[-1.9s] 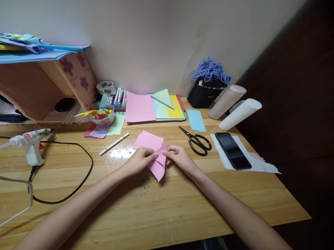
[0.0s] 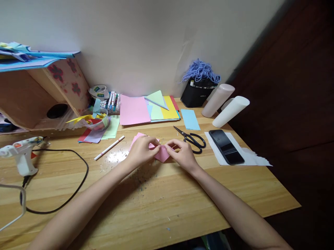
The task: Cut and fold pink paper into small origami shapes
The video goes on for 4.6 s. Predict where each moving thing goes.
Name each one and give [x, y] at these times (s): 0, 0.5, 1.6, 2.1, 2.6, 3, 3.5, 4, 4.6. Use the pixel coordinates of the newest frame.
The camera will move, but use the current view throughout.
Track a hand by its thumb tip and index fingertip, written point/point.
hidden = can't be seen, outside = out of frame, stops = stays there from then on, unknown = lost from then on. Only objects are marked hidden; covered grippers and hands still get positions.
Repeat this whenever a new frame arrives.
black scissors: [190, 140] [190, 140] [173, 142] [166, 151] [167, 151] [166, 151] [164, 152] [163, 155] [163, 155]
small pink paper: [162, 153] [167, 143] [148, 120] [155, 125] [156, 127] [156, 127] [154, 129] [154, 137] [154, 137]
left hand: [159, 147]/[160, 149] [146, 139]/[145, 143] [144, 127]/[142, 134] [151, 132]/[150, 138] [152, 133]/[150, 139] [152, 133]/[151, 138] [150, 128]/[150, 136] [152, 132]/[148, 142] [152, 132]/[148, 142]
right hand: [166, 147]/[165, 149] [177, 136]/[177, 138] [171, 139]/[165, 145] [171, 149]/[159, 160] [169, 149]/[160, 161] [162, 152]/[163, 160] [159, 155]/[163, 162] [164, 154]/[158, 164] [157, 157]/[159, 164]

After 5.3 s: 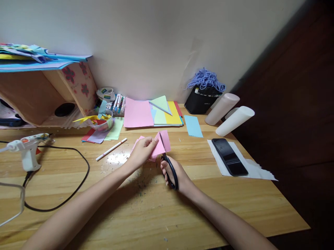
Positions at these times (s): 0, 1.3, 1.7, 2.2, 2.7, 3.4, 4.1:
black scissors: [166, 160] [166, 162] [166, 161] [170, 148] [182, 144] [185, 144] [185, 144]
small pink paper: [159, 147] [157, 154] [157, 154] [148, 148] hidden hidden hidden
small pink paper: [152, 151] [152, 151] [152, 151] [152, 151] [152, 151] [153, 143] [153, 137]
pink paper strip: hidden hidden [165, 148] [165, 148] [181, 139] stops
left hand: [160, 139]/[153, 150] [158, 140]/[153, 149] [158, 140]/[151, 148] [148, 139]/[146, 144] [144, 139]/[142, 133] [150, 137]/[146, 141] [146, 133]/[146, 134]
right hand: [161, 160]/[160, 167] [160, 162]/[159, 171] [158, 162]/[161, 170] [170, 153]/[171, 154] [182, 147]/[185, 146] [170, 147]/[171, 148] [170, 149]/[174, 145]

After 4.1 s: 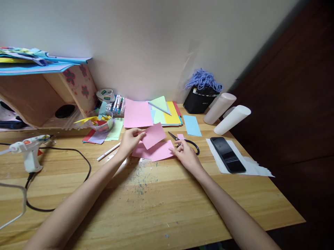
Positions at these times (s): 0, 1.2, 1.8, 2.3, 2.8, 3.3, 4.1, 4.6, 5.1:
small pink paper: [153, 135] [163, 150] [162, 154] [161, 154] [162, 155] [162, 155] [162, 157] [162, 163] [164, 149]
left hand: [146, 133]/[146, 134] [163, 145]/[163, 153] [165, 152]/[157, 159] [164, 151]/[159, 158] [163, 150]/[159, 158] [162, 151]/[161, 157] [163, 150]/[158, 158] [169, 148]/[164, 153] [158, 137]/[154, 139]
right hand: [170, 148]/[174, 145] [167, 154]/[159, 141] [166, 153]/[168, 155] [171, 146]/[171, 151] [171, 145]/[172, 147] [175, 143]/[175, 150] [165, 152]/[168, 159] [162, 156]/[165, 163] [171, 147]/[170, 151]

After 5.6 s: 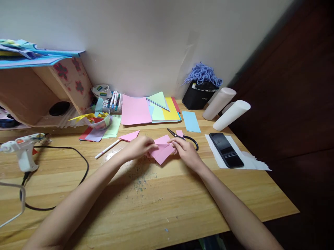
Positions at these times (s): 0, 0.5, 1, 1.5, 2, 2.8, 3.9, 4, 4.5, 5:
black scissors: [182, 138] [180, 139] [165, 153] [166, 153] [166, 154] [167, 153] [165, 157] stops
small pink paper: [162, 149] [154, 131] [148, 117] [157, 128] [157, 128] [157, 128] [157, 137] [157, 137] [156, 137] [156, 143]
left hand: [158, 146]/[153, 153] [153, 134]/[148, 140] [146, 126]/[143, 133] [155, 134]/[152, 140] [155, 135]/[152, 141] [156, 134]/[153, 141] [156, 134]/[149, 145] stops
right hand: [174, 142]/[168, 144] [181, 143]/[184, 141] [169, 149]/[160, 159] [168, 148]/[160, 160] [168, 148]/[160, 160] [161, 153]/[163, 160] [166, 156]/[159, 164] [163, 157]/[160, 164] [158, 158]/[162, 163] [165, 157]/[158, 165]

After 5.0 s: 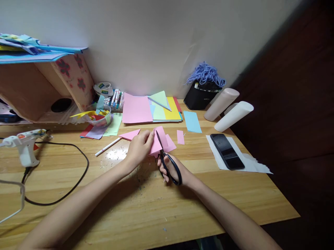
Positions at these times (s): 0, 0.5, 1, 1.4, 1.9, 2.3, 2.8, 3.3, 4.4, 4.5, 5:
black scissors: [164, 156] [165, 156] [167, 157] [167, 153] [179, 141] [183, 138] [187, 138] stops
small pink paper: [157, 142] [158, 144] [159, 148] [145, 133] [124, 139] stops
small pink paper: [170, 144] [170, 144] [170, 144] [170, 144] [162, 144] [159, 136] [163, 144] [158, 145] [162, 154] stops
pink paper strip: hidden hidden [163, 139] [176, 145] [173, 151] [180, 147] [180, 146] [181, 145] hidden hidden hidden
left hand: [155, 132]/[149, 143] [156, 133]/[150, 144] [158, 136]/[153, 147] [147, 128]/[141, 138] [159, 149]/[156, 141] [154, 139]/[150, 143] [160, 144]/[162, 152] [159, 146]/[164, 150] [162, 149]/[160, 155] stops
right hand: [165, 157]/[158, 164] [159, 158]/[160, 164] [162, 157]/[159, 165] [159, 154]/[165, 160] [179, 144]/[183, 146] [183, 137]/[186, 136] [170, 144]/[165, 141] [167, 152]/[156, 139] [167, 144]/[168, 146] [168, 143]/[168, 146] [170, 141]/[170, 141]

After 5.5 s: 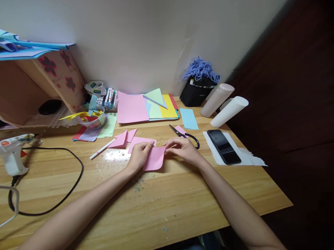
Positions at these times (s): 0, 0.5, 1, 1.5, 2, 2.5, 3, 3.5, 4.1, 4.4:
small pink paper: [154, 158] [155, 147] [154, 147] [156, 148] [156, 148] [155, 147] [154, 150] [155, 151] [158, 157] [158, 156]
left hand: [155, 142]/[151, 154] [157, 144]/[153, 140] [156, 144]/[154, 148] [154, 143]/[154, 147] [157, 143]/[156, 152] [159, 145]/[157, 153] [159, 146]/[158, 144] [157, 144]/[156, 146] [159, 148]/[157, 151] [159, 148]/[157, 152]
right hand: [168, 150]/[166, 150] [169, 149]/[167, 150] [165, 154]/[164, 154] [167, 156]/[163, 154] [163, 146]/[165, 147] [164, 144]/[168, 140] [163, 145]/[166, 142] [163, 146]/[166, 144] [166, 141]/[169, 145] [168, 139]/[166, 143]

